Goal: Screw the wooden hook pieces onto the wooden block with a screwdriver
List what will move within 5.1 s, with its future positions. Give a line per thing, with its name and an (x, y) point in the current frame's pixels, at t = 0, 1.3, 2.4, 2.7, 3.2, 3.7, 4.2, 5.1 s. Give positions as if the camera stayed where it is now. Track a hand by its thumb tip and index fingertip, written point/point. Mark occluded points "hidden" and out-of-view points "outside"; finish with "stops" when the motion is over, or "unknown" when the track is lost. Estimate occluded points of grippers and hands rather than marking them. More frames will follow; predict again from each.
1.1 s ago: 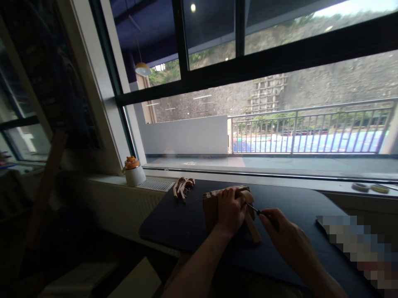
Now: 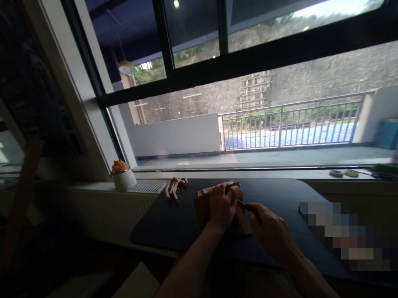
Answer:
black-handled screwdriver: (248, 207) (244, 209) (239, 216) (247, 214) (255, 210) (255, 199) (255, 201) (259, 212)
right hand: (252, 212)/(246, 206) (246, 212)/(242, 214) (237, 227)/(230, 222) (246, 225)/(240, 218) (257, 212)/(252, 209) (247, 197)/(246, 193) (247, 197)/(245, 195) (255, 211)/(252, 206)

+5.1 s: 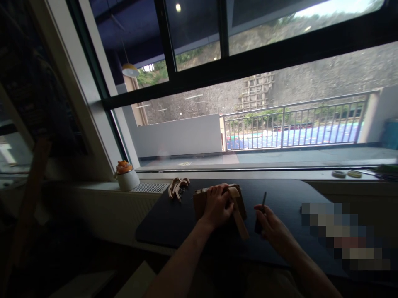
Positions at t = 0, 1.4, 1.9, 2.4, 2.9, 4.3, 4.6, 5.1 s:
black-handled screwdriver: (261, 212) (251, 214) (251, 214) (251, 214) (249, 213) (248, 213) (248, 215) (249, 209)
right hand: (257, 211)/(253, 206) (254, 217)/(249, 211) (254, 217)/(249, 210) (255, 217)/(250, 210) (252, 217)/(246, 212) (252, 218)/(247, 215) (247, 217)/(243, 212) (243, 208)/(243, 207)

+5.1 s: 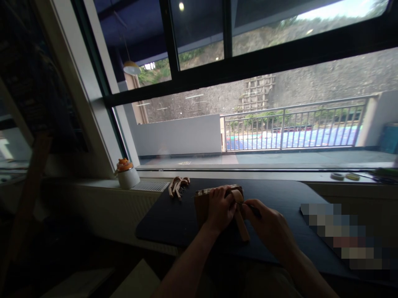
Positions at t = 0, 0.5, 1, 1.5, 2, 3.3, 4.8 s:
black-handled screwdriver: (250, 208) (249, 213) (251, 215) (256, 208) (254, 207) (265, 219) (249, 207)
right hand: (244, 207)/(244, 206) (247, 213)/(243, 208) (254, 221)/(247, 211) (251, 208)/(252, 213) (247, 202)/(244, 202) (263, 224)/(260, 209) (257, 212)/(247, 209)

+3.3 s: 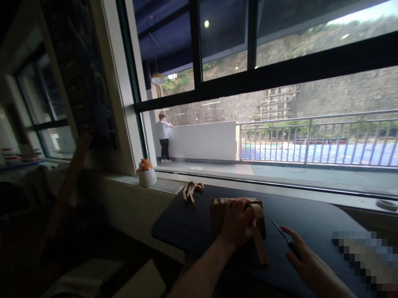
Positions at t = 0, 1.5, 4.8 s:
black-handled screwdriver: (289, 242) (271, 224) hidden
right hand: (286, 246)/(282, 229) (281, 231)/(268, 226) unknown

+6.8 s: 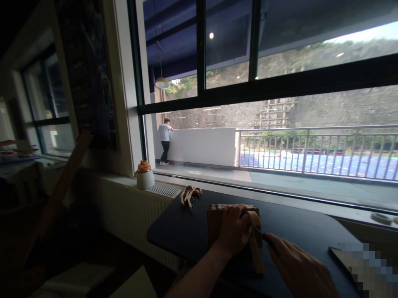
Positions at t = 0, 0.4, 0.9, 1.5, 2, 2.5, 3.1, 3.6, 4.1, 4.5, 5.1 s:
black-handled screwdriver: (266, 238) (265, 237) (266, 241) (266, 240) (268, 241) (265, 235) (263, 229) stops
right hand: (277, 248)/(267, 239) (269, 243)/(265, 239) (269, 246)/(267, 248) (273, 248)/(267, 244) (272, 248)/(269, 238) (269, 243)/(267, 240) (272, 238)/(266, 235) (270, 236)/(266, 233) (270, 237)/(269, 238) (277, 241)/(263, 235) (266, 233)/(266, 234)

